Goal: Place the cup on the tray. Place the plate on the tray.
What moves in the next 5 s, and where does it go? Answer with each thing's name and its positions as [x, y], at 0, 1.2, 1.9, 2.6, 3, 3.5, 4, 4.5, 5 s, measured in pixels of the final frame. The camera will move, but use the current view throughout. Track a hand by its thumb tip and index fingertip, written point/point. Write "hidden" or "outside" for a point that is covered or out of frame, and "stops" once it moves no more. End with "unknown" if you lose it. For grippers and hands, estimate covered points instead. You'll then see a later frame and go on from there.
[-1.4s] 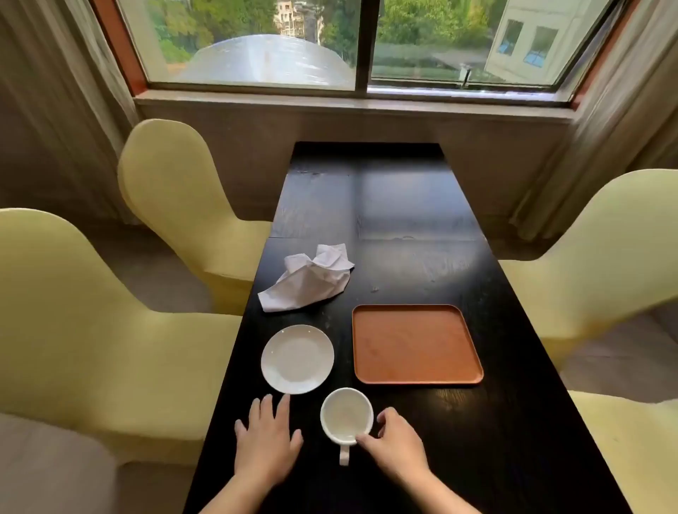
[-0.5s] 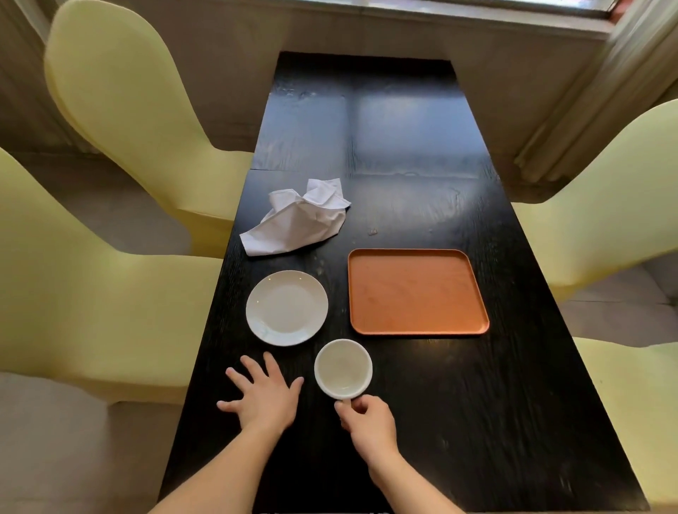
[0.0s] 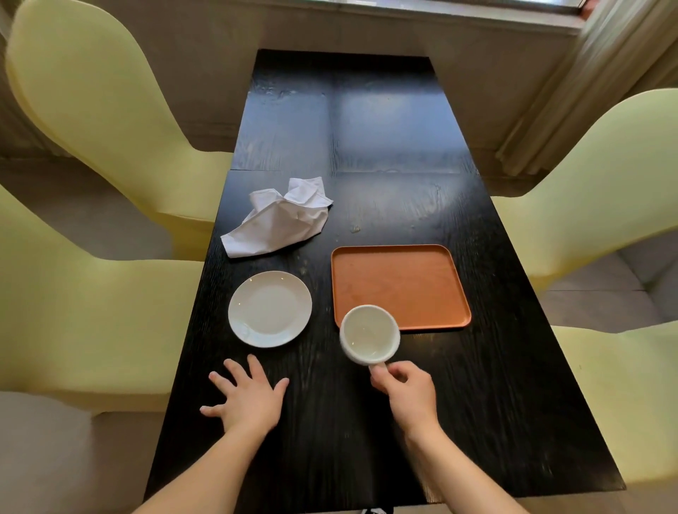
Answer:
white cup: [370, 336] [440, 267] stops
white plate: [270, 308] [270, 308] [270, 308] [272, 309] [320, 280] [363, 273] [368, 274] [372, 269] [372, 269]
left hand: [284, 376]/[247, 355] [285, 372]/[248, 353] [256, 376]/[224, 346] [254, 379]/[223, 348] [254, 379]/[224, 347] [255, 377]/[225, 347] [257, 377]/[227, 347] [266, 345]/[242, 307] [268, 337]/[246, 300]
right hand: [372, 369]/[376, 378] [457, 289]/[468, 288] [313, 314]/[323, 312] [308, 320]/[308, 317] [350, 301]/[350, 297] [381, 297]/[389, 296] [391, 294]/[393, 290] [334, 270]/[332, 265] [281, 229]/[287, 190]

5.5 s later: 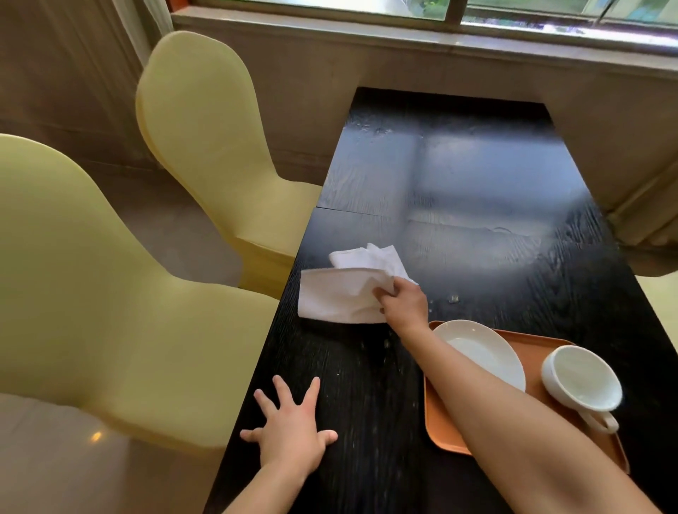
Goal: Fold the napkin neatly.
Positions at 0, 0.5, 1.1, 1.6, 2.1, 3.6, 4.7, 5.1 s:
white cloth napkin: [355, 286] [394, 406] [409, 506] outside outside outside outside outside
left hand: [333, 428]/[313, 372] [328, 431]/[307, 391] outside outside [362, 501]/[340, 479] outside outside [415, 471]/[397, 440]
right hand: [376, 289]/[383, 300] [427, 423]/[429, 413] outside outside [460, 504]/[470, 478] [456, 508]/[497, 478] outside outside

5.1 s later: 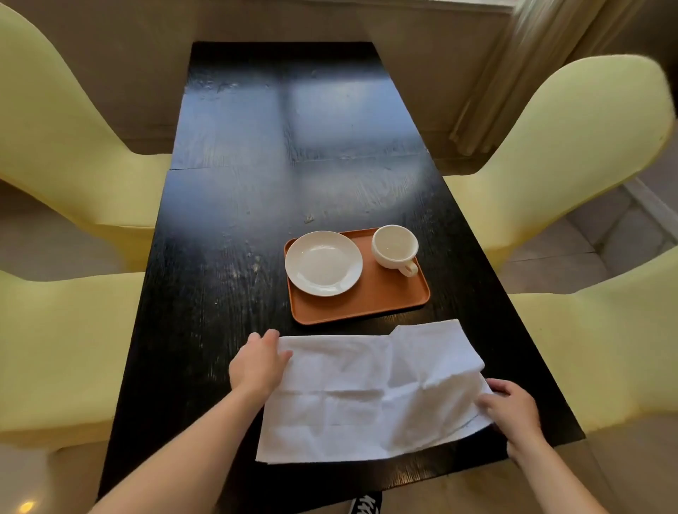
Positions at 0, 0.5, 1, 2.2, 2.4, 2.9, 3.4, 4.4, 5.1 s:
white cloth napkin: [374, 393] [361, 384] [358, 386] [359, 387] [361, 385] [350, 385] [306, 366] [298, 392] [301, 389]
left hand: [287, 346]/[273, 332] [262, 339]/[253, 338] [259, 351]/[239, 333] [255, 374]/[248, 361] [255, 380]/[244, 362] [253, 409]/[253, 388] [244, 411]/[258, 419] [249, 435]/[243, 421] [251, 436]/[243, 401]
right hand: [474, 398]/[482, 384] [467, 363]/[474, 370] [474, 400]/[471, 377] [483, 416]/[492, 405] [472, 413]/[479, 412] [443, 382]/[442, 397] [276, 395]/[281, 404] [306, 364]/[305, 344] [355, 396]/[354, 380]

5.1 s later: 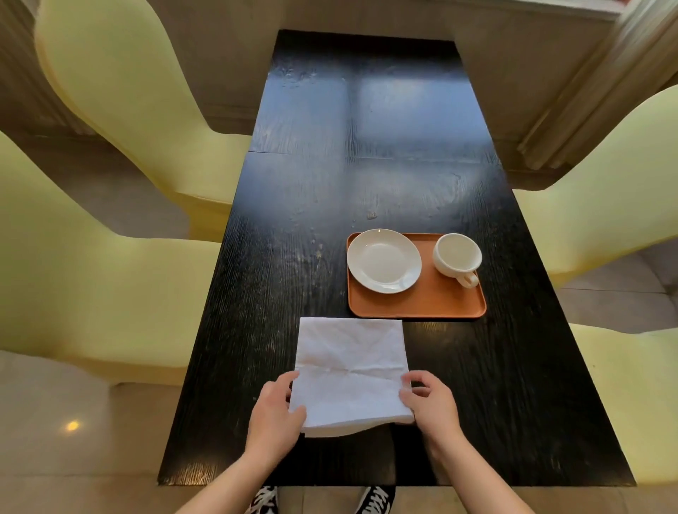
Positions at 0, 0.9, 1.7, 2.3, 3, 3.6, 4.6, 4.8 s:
white cloth napkin: [351, 374] [359, 365] [368, 356] [369, 353] [371, 355] [368, 354] [373, 357] [384, 353]
left hand: [302, 407]/[298, 374] [322, 438]/[319, 416] [333, 361]/[320, 327] [322, 342]/[323, 341] [352, 382]/[335, 337] [323, 356]/[301, 341] [336, 358]/[339, 351] [357, 357]/[357, 341]
right hand: [401, 392]/[401, 376] [407, 365]/[404, 374] [417, 357]/[419, 370] [418, 354]/[419, 365] [385, 391]/[411, 352] [397, 394]/[411, 358] [381, 363]/[381, 346] [381, 371]/[380, 355]

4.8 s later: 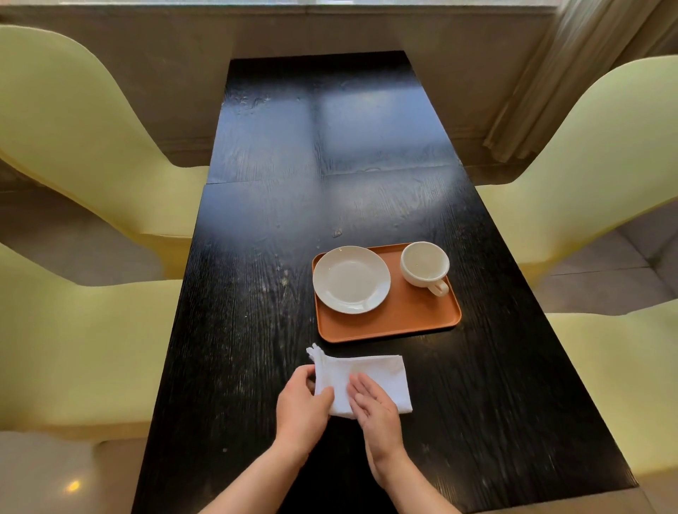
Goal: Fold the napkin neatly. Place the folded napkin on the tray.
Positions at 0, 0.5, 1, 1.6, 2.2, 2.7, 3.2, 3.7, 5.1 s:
white cloth napkin: [358, 379] [381, 375] [375, 373] [378, 379] [373, 381] [389, 361] [416, 318] [417, 314] [409, 320]
left hand: [327, 390]/[326, 373] [382, 383]/[379, 362] [407, 394]/[403, 388] [390, 425]/[374, 378] [360, 390]/[344, 366] [381, 371]/[381, 359] [402, 331]/[402, 314] [394, 329]/[393, 308] [344, 330]/[324, 302]
right hand: [358, 400]/[357, 381] [409, 376]/[398, 376] [409, 374]/[394, 373] [393, 393]/[399, 380] [390, 390]/[401, 381] [408, 376]/[408, 373] [435, 329]/[433, 323] [441, 316]/[445, 314] [431, 271]/[434, 280]

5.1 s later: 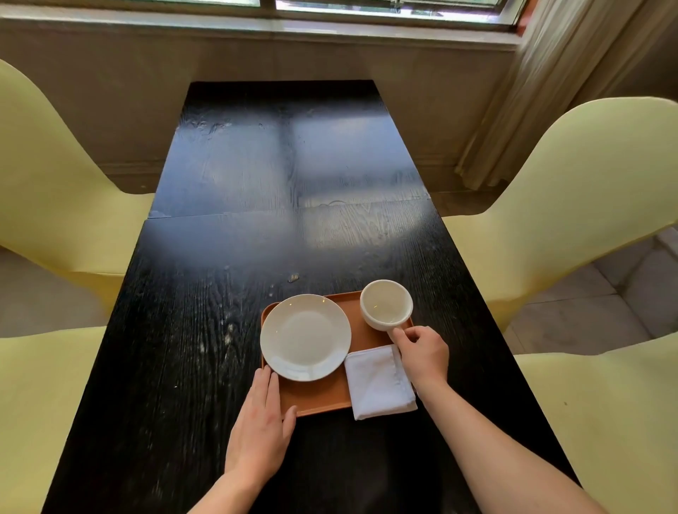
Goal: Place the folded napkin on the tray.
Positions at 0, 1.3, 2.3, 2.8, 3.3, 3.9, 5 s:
white cloth napkin: [379, 382] [379, 382] [379, 382] [379, 382] [379, 382] [379, 382] [387, 364]
left hand: [293, 403]/[271, 367] [295, 403]/[267, 366] [282, 370]/[276, 338] [279, 372]/[273, 344] [277, 379]/[275, 347] [274, 378]/[264, 348] [367, 370]/[347, 356]
right hand: [396, 326]/[399, 336] [393, 316]/[398, 328] [345, 328]/[343, 329] [342, 331]/[340, 314] [346, 332]/[335, 317] [340, 337]/[338, 314] [404, 372]/[412, 372]

